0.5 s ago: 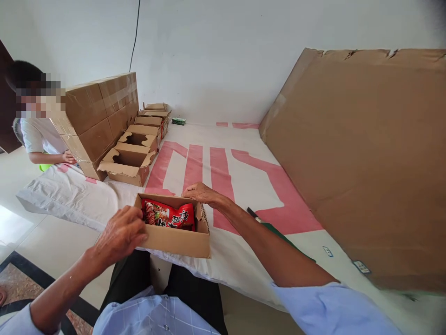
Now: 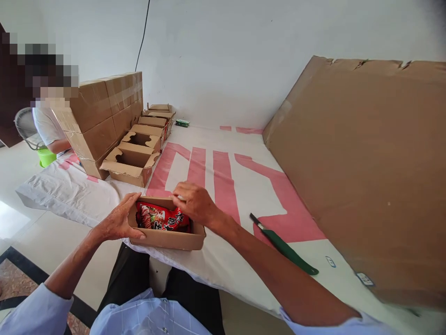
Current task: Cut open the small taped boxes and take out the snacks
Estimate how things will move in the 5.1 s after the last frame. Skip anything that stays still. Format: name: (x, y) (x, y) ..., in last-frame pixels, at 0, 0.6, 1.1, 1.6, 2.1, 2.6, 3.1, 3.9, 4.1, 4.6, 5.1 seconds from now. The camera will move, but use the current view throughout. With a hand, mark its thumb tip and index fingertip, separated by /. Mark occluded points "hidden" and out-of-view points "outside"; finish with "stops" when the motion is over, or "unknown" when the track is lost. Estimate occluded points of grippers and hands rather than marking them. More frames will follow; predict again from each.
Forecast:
small open cardboard box: (167, 226) (162, 228) (165, 234) (165, 234) (165, 234) (165, 234) (165, 234) (165, 234) (165, 234) (167, 231) (126, 229)
red snack bag: (163, 218) (157, 218) (160, 206) (165, 189) (164, 181) (163, 163) (164, 166) (166, 168) (167, 165) (189, 169) (158, 183)
left hand: (146, 238)/(144, 192) (148, 239)/(142, 190) (156, 204)/(158, 189) (156, 180)/(156, 182) (151, 173)/(152, 174) (157, 177)/(152, 176) stops
right hand: (174, 196)/(174, 202) (180, 212)/(177, 214) (173, 188)/(169, 190) (178, 188)/(174, 189) (172, 192)/(166, 186) (168, 173)/(168, 168) (170, 176)/(169, 173) (170, 180)/(167, 177) (173, 180)/(169, 176) (194, 183)/(192, 178) (173, 196)/(171, 192)

